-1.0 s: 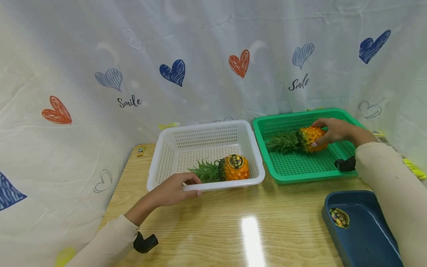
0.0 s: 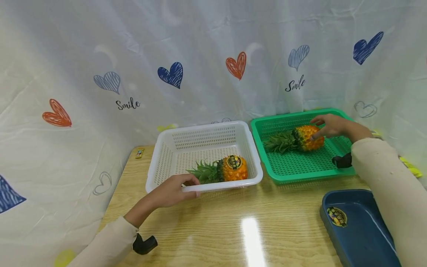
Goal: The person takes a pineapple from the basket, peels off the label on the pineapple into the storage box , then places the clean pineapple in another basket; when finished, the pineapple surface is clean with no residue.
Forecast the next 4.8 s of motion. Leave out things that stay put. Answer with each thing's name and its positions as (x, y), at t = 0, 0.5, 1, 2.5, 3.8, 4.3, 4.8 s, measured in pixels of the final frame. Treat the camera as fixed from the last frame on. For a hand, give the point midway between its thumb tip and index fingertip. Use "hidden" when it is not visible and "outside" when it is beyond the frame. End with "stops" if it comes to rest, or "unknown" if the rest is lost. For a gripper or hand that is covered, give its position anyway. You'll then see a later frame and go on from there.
left hand: (199, 192) (199, 192) (199, 192) (199, 192) (195, 186) (168, 166) (161, 169)
right hand: (309, 131) (307, 125) (303, 121) (238, 150) (218, 164) (219, 164) (220, 168)

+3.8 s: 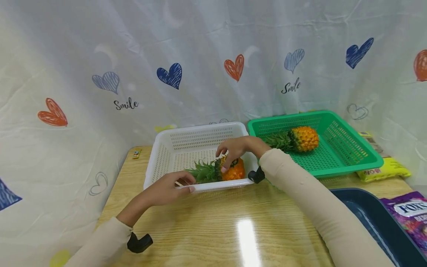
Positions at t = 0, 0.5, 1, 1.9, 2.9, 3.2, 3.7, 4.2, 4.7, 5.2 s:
pineapple with green crown: (223, 171) (222, 170) (222, 170) (221, 170) (221, 168) (222, 163) (224, 158) (230, 158) (240, 170) (252, 196)
left hand: (194, 186) (166, 166) (159, 169) (160, 172) stops
right hand: (216, 164) (217, 164) (218, 168) (218, 169) (217, 165) (218, 160) (220, 153) (226, 152) (236, 164) (248, 189)

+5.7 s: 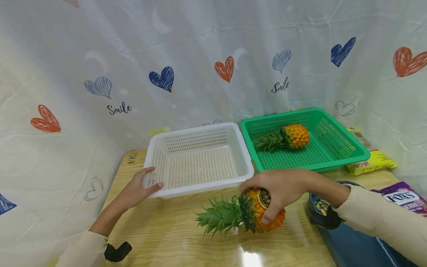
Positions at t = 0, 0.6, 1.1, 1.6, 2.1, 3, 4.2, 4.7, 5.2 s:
pineapple with green crown: (252, 212) (244, 213) (241, 211) stops
round black and yellow label: (264, 199) (264, 199) (264, 199) (264, 199) (264, 199) (264, 199) (264, 199) (264, 199) (245, 200)
left hand: (156, 175) (156, 174) (155, 175) (148, 170) (170, 176) (219, 204) (224, 214) stops
right hand: (248, 206) (243, 209) (239, 206) (241, 205) (239, 205) (241, 205) (239, 205) (248, 200) (247, 198)

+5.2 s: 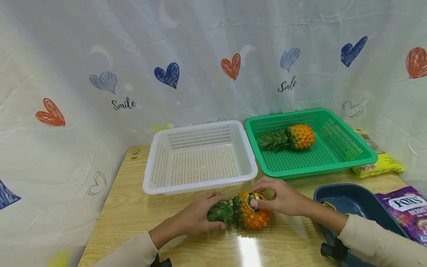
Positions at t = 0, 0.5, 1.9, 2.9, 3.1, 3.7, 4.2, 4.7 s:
round black and yellow label: (253, 202) (253, 202) (255, 201) (259, 196) (260, 196) (278, 198) (294, 199) (308, 202)
right hand: (250, 198) (250, 198) (256, 198) (260, 196) (262, 196) (281, 198) (298, 199) (312, 201)

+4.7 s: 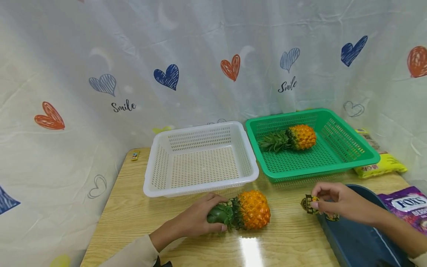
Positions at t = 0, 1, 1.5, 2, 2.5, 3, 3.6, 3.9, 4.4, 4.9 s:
round black and yellow label: (310, 204) (340, 221) (345, 233) (345, 235) stops
right hand: (314, 202) (342, 219) (347, 230) (346, 232) (346, 227) (346, 217) (321, 206) (303, 205) (278, 203) (263, 201)

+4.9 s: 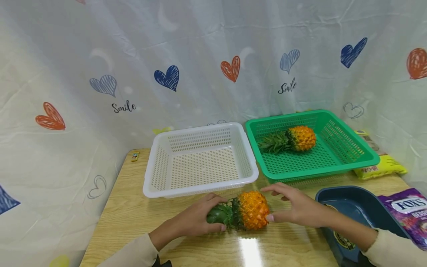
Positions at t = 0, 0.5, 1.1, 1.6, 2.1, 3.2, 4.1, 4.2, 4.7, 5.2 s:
pineapple with green crown: (243, 211) (243, 212) (242, 211) (242, 211) (241, 211) (257, 216) (287, 204) (290, 199) (297, 177) (301, 162)
left hand: (227, 214) (227, 214) (227, 214) (227, 213) (227, 214) (218, 211) (196, 183) (195, 182) (196, 186) (195, 189)
right hand: (262, 202) (250, 206) (240, 206) (237, 208) (238, 208) (258, 212) (289, 197) (291, 192) (298, 173) (302, 158)

